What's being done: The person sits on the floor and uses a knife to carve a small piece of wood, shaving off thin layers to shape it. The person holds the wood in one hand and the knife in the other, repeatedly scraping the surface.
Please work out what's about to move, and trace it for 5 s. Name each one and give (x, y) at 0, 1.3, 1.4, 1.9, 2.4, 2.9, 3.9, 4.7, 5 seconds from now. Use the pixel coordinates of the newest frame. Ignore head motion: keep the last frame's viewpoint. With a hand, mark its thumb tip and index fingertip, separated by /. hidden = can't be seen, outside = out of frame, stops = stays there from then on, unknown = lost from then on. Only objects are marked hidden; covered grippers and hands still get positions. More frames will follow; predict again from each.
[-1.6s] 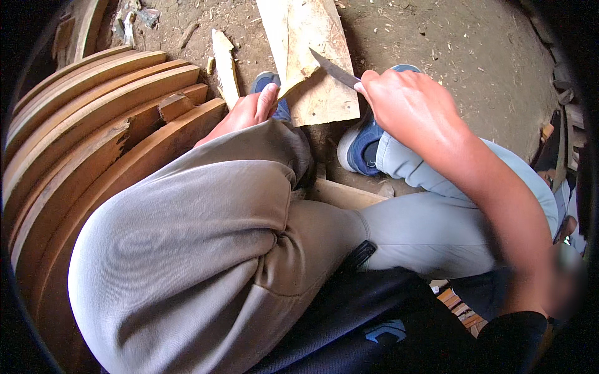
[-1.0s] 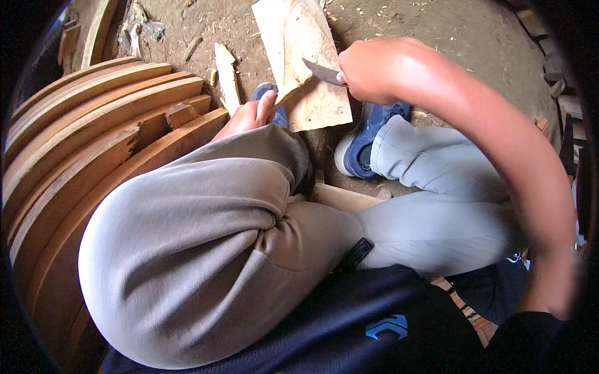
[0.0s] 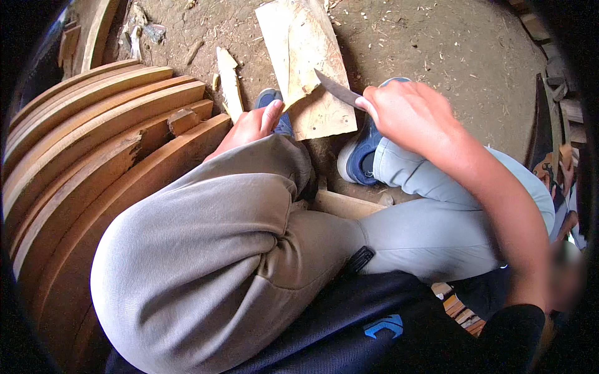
curved knife with wooden handle: (346, 95) (376, 90) (369, 101) (359, 116) (358, 106) (382, 76) (386, 74) (381, 59) (368, 72)
small carved wooden stick: (290, 100) (300, 114) (302, 113) (302, 111) (299, 106) (307, 109) (293, 87) (292, 93) (288, 126)
left hand: (280, 101)/(268, 131) (292, 114)/(287, 131) (297, 115)/(290, 133) (296, 117)/(294, 127) (296, 114)/(288, 126) (301, 116)/(296, 122) (296, 101)/(281, 111) (290, 61)/(301, 75) (302, 105)/(302, 120)
right hand: (367, 103)/(377, 109) (401, 113)/(406, 114) (396, 121)/(402, 124) (382, 133)/(392, 140) (380, 109)/(392, 117) (399, 86)/(409, 107) (408, 90)/(413, 95) (396, 75)/(402, 91) (388, 87)/(394, 105)

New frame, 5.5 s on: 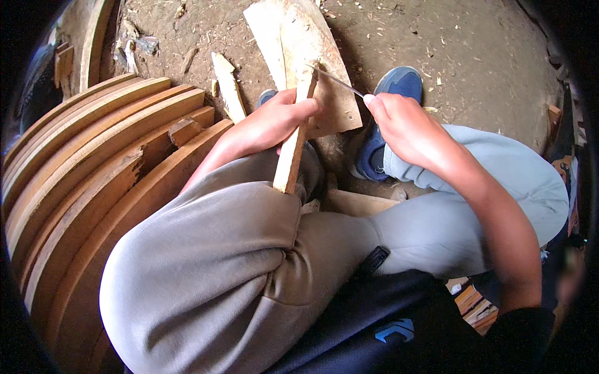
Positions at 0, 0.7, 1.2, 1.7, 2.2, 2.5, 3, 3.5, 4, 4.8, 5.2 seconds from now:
small carved wooden stick: (297, 131) (295, 132) (290, 127) (292, 127) (291, 128) (291, 128) (290, 128) (290, 128) (288, 126) (281, 128) (282, 126)
left hand: (317, 103)/(315, 113) (315, 106)/(301, 116) (311, 109)/(300, 115) (311, 108)/(307, 115) (310, 108)/(308, 113) (311, 109)/(308, 113) (314, 110)/(307, 116) (311, 111)/(305, 121) (305, 103)/(303, 113) (305, 105)/(298, 117) (305, 108)/(298, 115)
right hand: (370, 95)/(380, 119) (365, 96)/(387, 114) (367, 105)/(372, 118) (364, 102)/(371, 122) (369, 98)/(387, 114) (366, 100)/(380, 117) (368, 103)/(379, 121) (371, 125)/(370, 130) (375, 109)/(379, 111) (362, 106)/(372, 125) (361, 111)/(367, 120)

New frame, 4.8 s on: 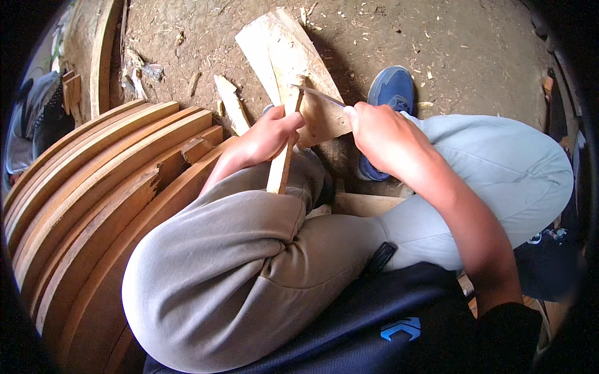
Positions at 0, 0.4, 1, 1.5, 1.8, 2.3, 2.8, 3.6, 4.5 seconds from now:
curved knife with wooden handle: (331, 100) (330, 98) (334, 96) (333, 98) (330, 94) (334, 90) (337, 63) (327, 61) (430, 78)
small carved wooden stick: (285, 138) (285, 136) (287, 134) (287, 137) (287, 133) (287, 134) (289, 133) (297, 132) (403, 248)
left hand: (303, 115)/(300, 127) (304, 118)/(300, 125) (303, 114)/(302, 125) (303, 116)/(301, 127) (305, 116)/(300, 124) (304, 115)/(302, 128) (307, 116)/(308, 122) (311, 114)/(309, 114) (251, 326)/(337, 232)
right hand: (354, 110)/(368, 127) (354, 114)/(363, 123) (356, 108)/(367, 122) (356, 107)/(368, 122) (362, 118)/(363, 121) (357, 111)/(364, 116) (327, 76)/(341, 90) (307, 74)/(308, 85) (415, 61)/(419, 74)

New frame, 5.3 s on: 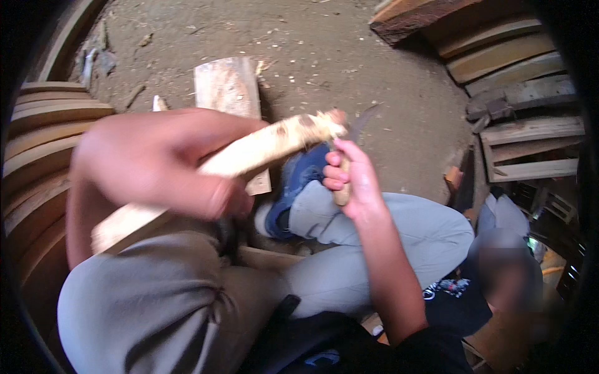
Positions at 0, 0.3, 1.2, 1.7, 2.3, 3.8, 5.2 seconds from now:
curved knife with wooden handle: (350, 142) (341, 138) (280, 156) (306, 142) (280, 158) (309, 120) (268, 154)
small carved wooden stick: (229, 166) (207, 170) (211, 186) (217, 159) (211, 161) (213, 150) (217, 185)
left hand: (249, 211)/(268, 179) (236, 169)/(210, 172) (232, 176)/(226, 184) (230, 160)/(219, 169) (213, 162)/(205, 176) (224, 137)/(222, 147) (236, 169)/(226, 169)
right hand: (337, 140)/(338, 147) (323, 148)/(330, 152) (295, 164)/(301, 175) (316, 157)/(326, 166) (296, 167)/(303, 178) (324, 143)/(328, 149) (288, 168)/(300, 178)

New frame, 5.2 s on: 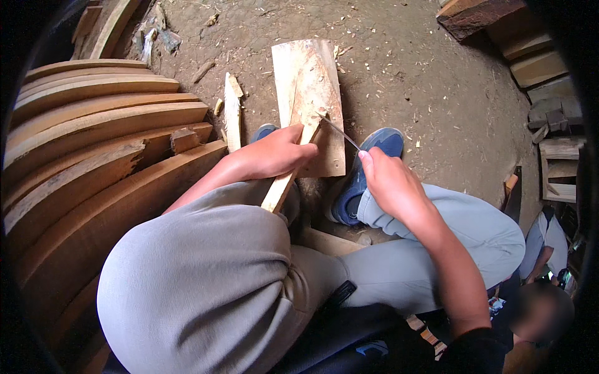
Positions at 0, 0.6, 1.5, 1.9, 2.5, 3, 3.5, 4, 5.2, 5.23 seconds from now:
curved knife with wooden handle: (347, 138) (349, 149) (385, 131) (367, 135) (348, 146) (349, 149) (349, 150) (344, 150) (355, 125) (358, 120)
right hand: (367, 154)/(376, 166) (357, 155)/(361, 173) (388, 148)/(394, 155) (381, 153)/(384, 166) (368, 159)/(372, 176) (366, 162)/(373, 179) (365, 163)/(372, 179) (361, 176)/(363, 179) (371, 151)/(379, 159) (373, 145)/(381, 154)

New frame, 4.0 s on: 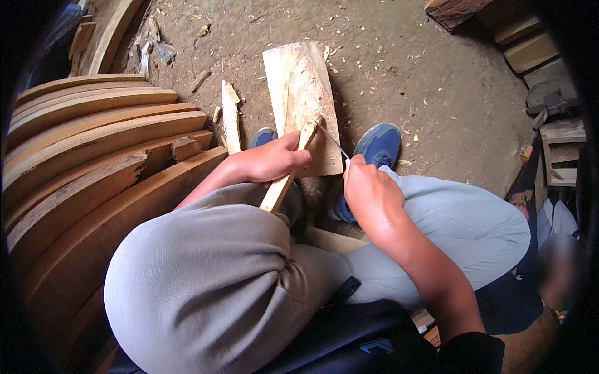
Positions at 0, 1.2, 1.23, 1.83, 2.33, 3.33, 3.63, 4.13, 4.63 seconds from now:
curved knife with wooden handle: (340, 148) (348, 123) (350, 118) (346, 135) (346, 133) (341, 125) (339, 129) (500, 1) hidden
small carved wooden stick: (290, 166) (296, 160) (297, 159) (295, 163) (295, 163) (292, 160) (290, 158) (333, 33) hidden
left hand: (309, 155)/(301, 157) (312, 150)/(308, 153) (312, 151)/(308, 153) (312, 153)/(311, 152) (310, 153)/(310, 152) (306, 154)/(302, 152) (307, 149)/(306, 152) (372, 40)/(346, 28) unknown
right hand: (358, 173)/(360, 175) (365, 147)/(374, 155) (366, 141)/(376, 150) (365, 142)/(374, 145) (366, 139)/(375, 143) (363, 129)/(373, 130) (353, 133)/(365, 143) outside unknown

